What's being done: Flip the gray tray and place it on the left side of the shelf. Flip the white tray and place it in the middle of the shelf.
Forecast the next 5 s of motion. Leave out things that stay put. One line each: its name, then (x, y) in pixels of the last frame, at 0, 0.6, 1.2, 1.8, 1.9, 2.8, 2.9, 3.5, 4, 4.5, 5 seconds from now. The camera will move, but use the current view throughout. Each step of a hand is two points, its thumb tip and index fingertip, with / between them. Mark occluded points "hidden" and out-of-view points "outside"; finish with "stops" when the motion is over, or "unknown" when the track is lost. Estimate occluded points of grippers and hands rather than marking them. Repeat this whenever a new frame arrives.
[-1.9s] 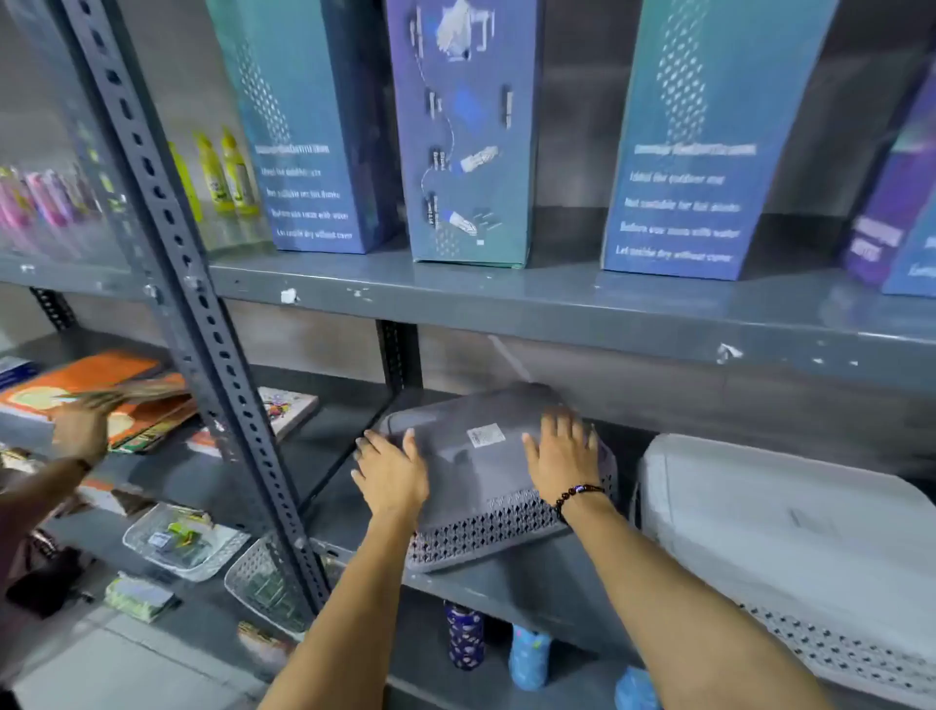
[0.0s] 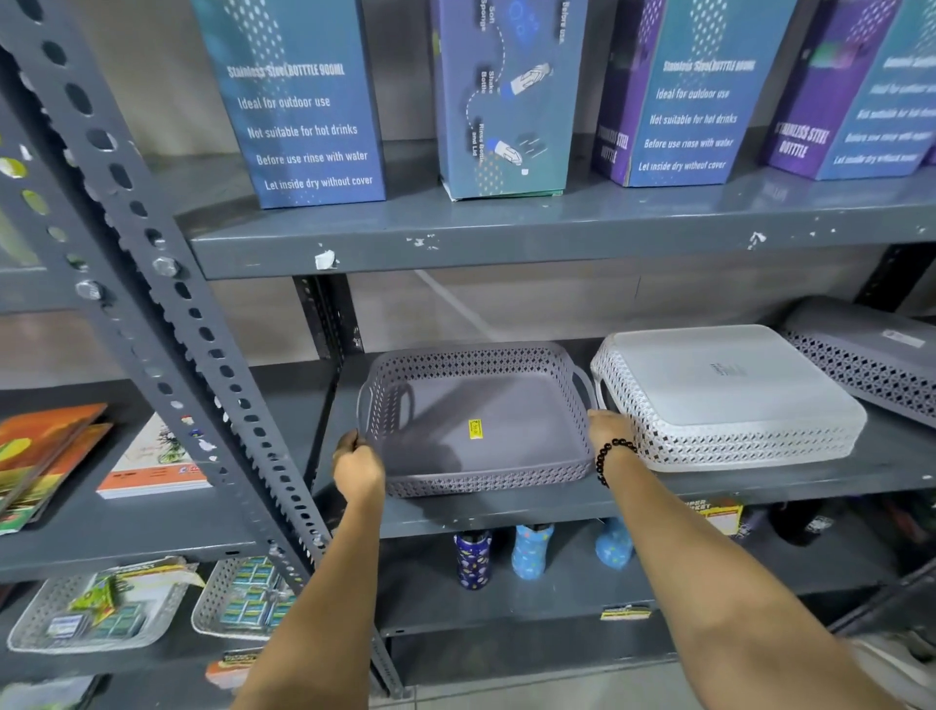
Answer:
white perforated plastic tray: (727, 395) (727, 395) (723, 400) (705, 402) (706, 402) (702, 380) (715, 392) (709, 404) (703, 402) stops
left hand: (359, 451)/(364, 437) (371, 436)/(355, 421) (577, 365)/(558, 345) (643, 353)/(605, 367) (637, 352)/(605, 373) unknown
right hand: (599, 422)/(582, 425) (601, 410)/(594, 417) (708, 370)/(712, 351) (807, 366)/(813, 377) (800, 359)/(802, 374) (841, 355)/(845, 355) (834, 365)/(830, 365) (832, 393)/(808, 387) (816, 387)/(799, 384) (850, 366)/(839, 358) outside

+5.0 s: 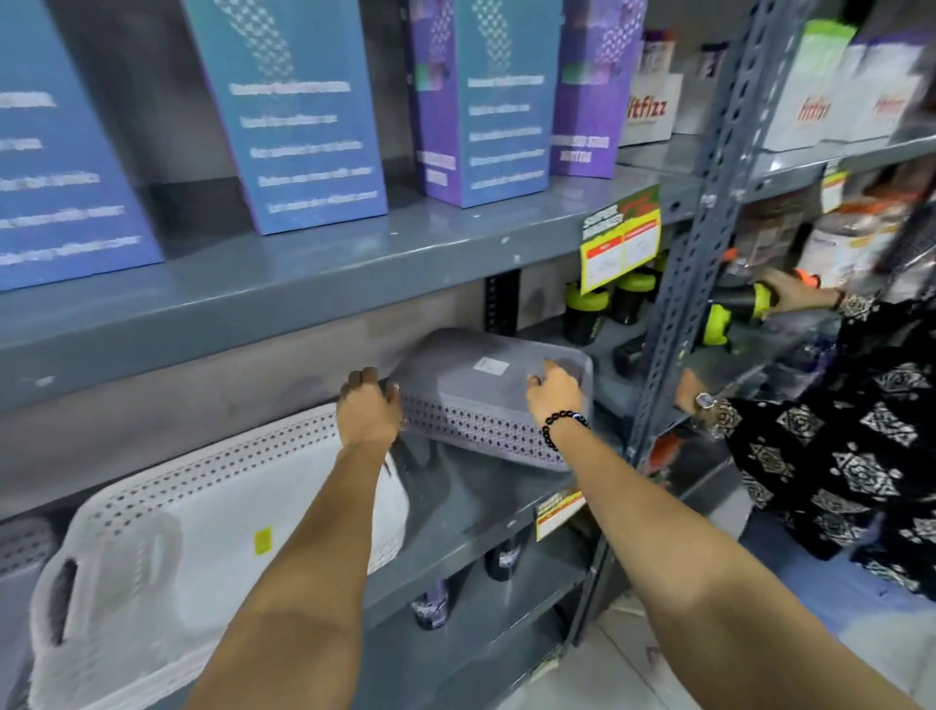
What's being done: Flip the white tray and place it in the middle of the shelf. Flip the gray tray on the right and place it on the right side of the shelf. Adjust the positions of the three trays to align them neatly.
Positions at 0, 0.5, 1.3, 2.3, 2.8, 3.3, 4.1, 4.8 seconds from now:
white perforated plastic tray: (219, 549) (219, 549) (219, 549) (219, 549) (219, 549) (219, 549) (267, 524) (262, 528)
gray perforated plastic tray: (490, 392) (491, 402) (474, 334) (490, 420) (488, 419) (488, 418) (507, 411) (507, 411)
left hand: (397, 382)/(377, 375) (448, 347)/(411, 360) (334, 341)/(372, 363) (387, 434)/(390, 428) (400, 423)/(388, 438) (395, 421)/(390, 444) (65, 543)/(28, 557) (45, 586)/(47, 552)
right hand: (540, 372)/(552, 355) (567, 357)/(593, 364) (602, 310)/(581, 318) (597, 383)/(593, 384) (624, 377)/(624, 377) (591, 389)/(592, 387) (385, 415)/(395, 412) (395, 446)/(378, 406)

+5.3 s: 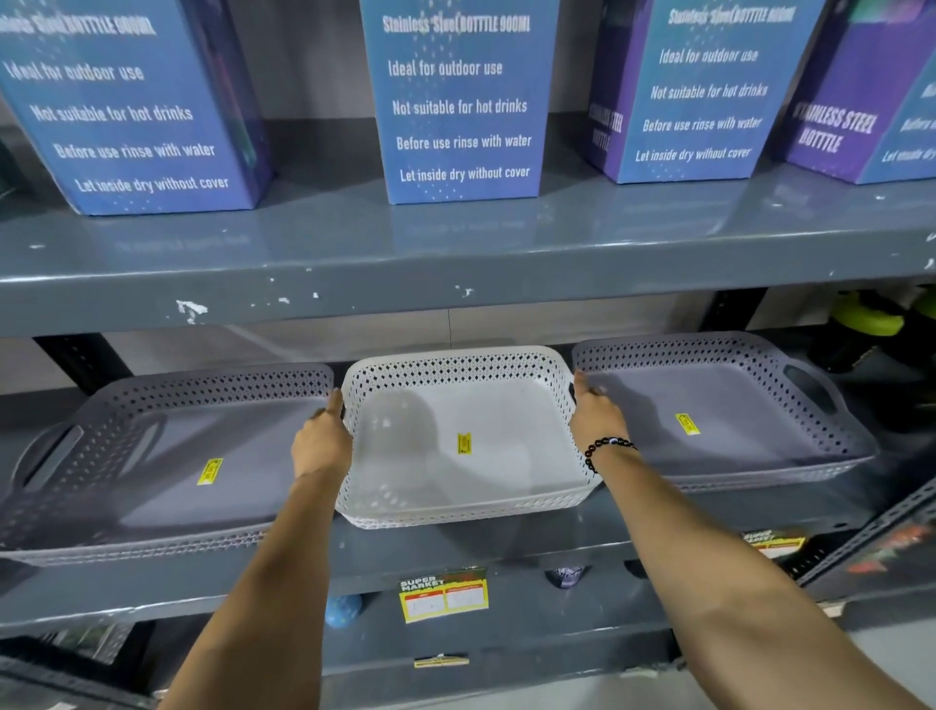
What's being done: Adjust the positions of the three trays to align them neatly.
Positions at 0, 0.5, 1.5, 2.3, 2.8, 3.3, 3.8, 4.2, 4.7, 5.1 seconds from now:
white perforated plastic tray: (462, 435) (465, 447) (467, 465) (468, 462) stops
left hand: (324, 430)/(333, 386) (323, 444)/(332, 400) (326, 454)/(332, 417) stops
right hand: (593, 414)/(584, 367) (598, 425)/(589, 379) stops

